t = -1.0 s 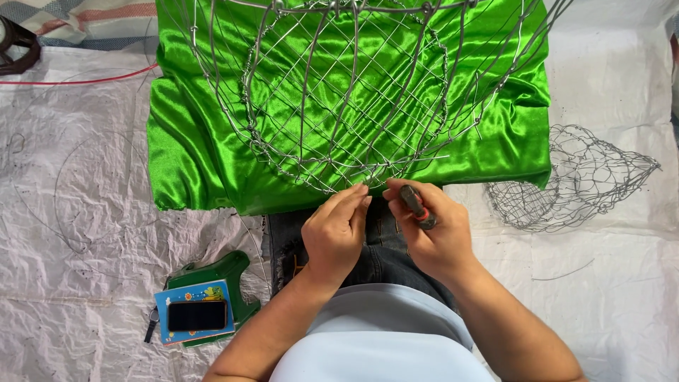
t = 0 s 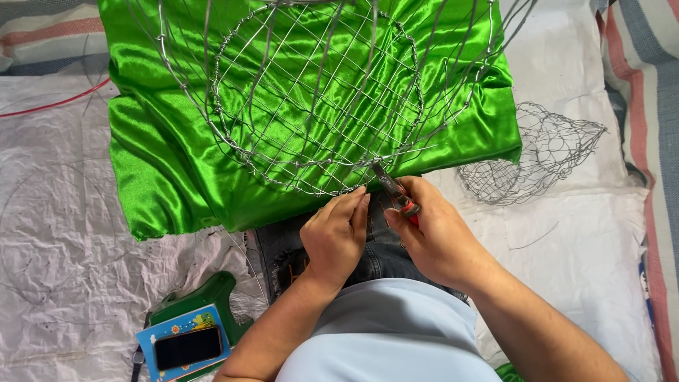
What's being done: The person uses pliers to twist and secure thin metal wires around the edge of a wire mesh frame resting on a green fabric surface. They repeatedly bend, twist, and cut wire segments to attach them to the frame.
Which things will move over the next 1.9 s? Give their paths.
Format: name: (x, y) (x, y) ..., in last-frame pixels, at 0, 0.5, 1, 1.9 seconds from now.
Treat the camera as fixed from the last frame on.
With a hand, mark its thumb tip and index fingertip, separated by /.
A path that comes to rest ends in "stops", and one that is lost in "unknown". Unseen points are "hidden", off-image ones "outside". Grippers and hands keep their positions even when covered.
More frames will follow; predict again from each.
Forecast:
right hand: (387, 209)/(393, 185) (376, 198)/(382, 184) stops

